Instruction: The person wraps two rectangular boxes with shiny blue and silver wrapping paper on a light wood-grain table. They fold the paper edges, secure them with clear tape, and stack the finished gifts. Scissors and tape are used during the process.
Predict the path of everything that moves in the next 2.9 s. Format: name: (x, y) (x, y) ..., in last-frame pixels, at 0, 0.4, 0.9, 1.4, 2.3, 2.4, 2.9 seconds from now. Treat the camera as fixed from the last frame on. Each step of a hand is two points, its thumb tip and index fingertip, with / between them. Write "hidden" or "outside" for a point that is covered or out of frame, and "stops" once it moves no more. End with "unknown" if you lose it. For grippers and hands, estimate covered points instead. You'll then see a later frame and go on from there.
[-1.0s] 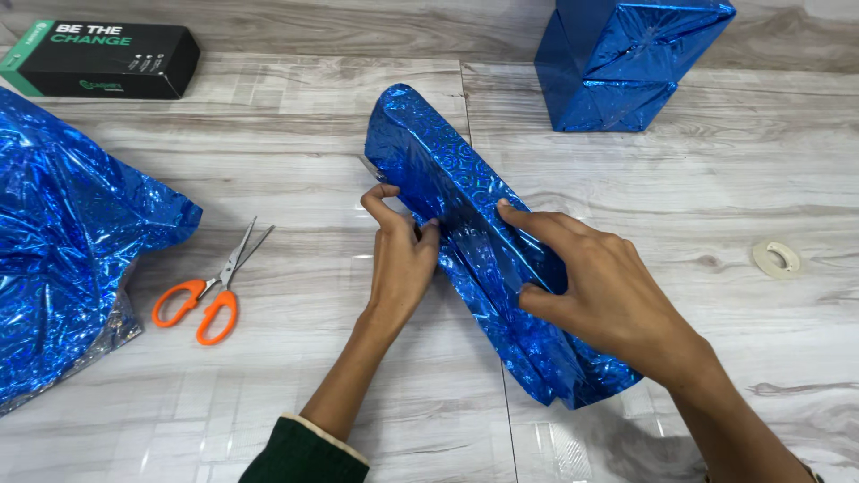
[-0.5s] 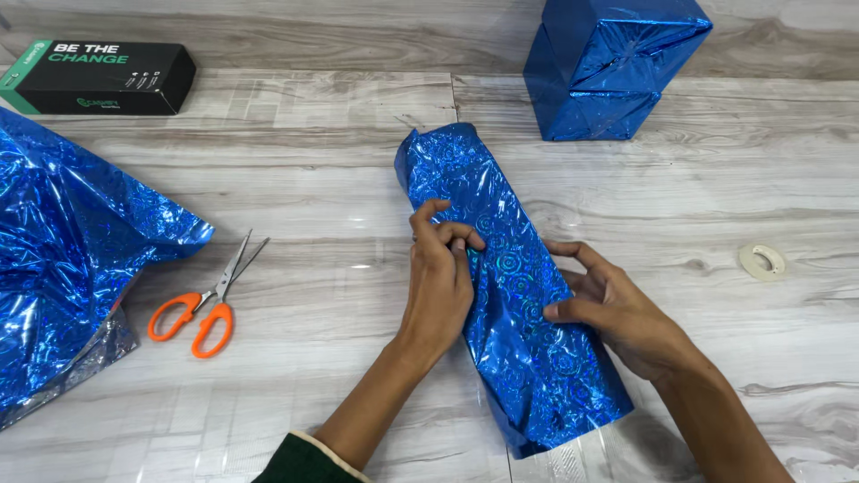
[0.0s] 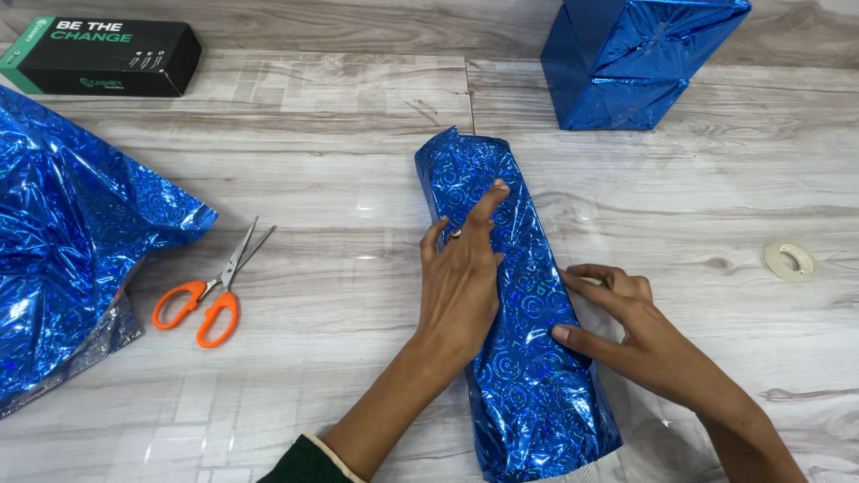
long box in shiny blue wrapping paper: (515, 303) (507, 300) (513, 305) (581, 310) (655, 338) stops
strip of clear tape: hidden hidden hidden hidden outside outside (767, 413)
left hand: (493, 255)/(497, 188) (504, 267)/(520, 203) (477, 234)/(471, 192) (563, 303)/(551, 242) (648, 368)/(633, 281) (651, 367)/(635, 280) (665, 369)/(642, 273)
right hand: (555, 337)/(554, 274) (529, 375)/(512, 340) (539, 382)/(517, 344) (600, 423)/(591, 375) outside outside (795, 414)/(772, 398)

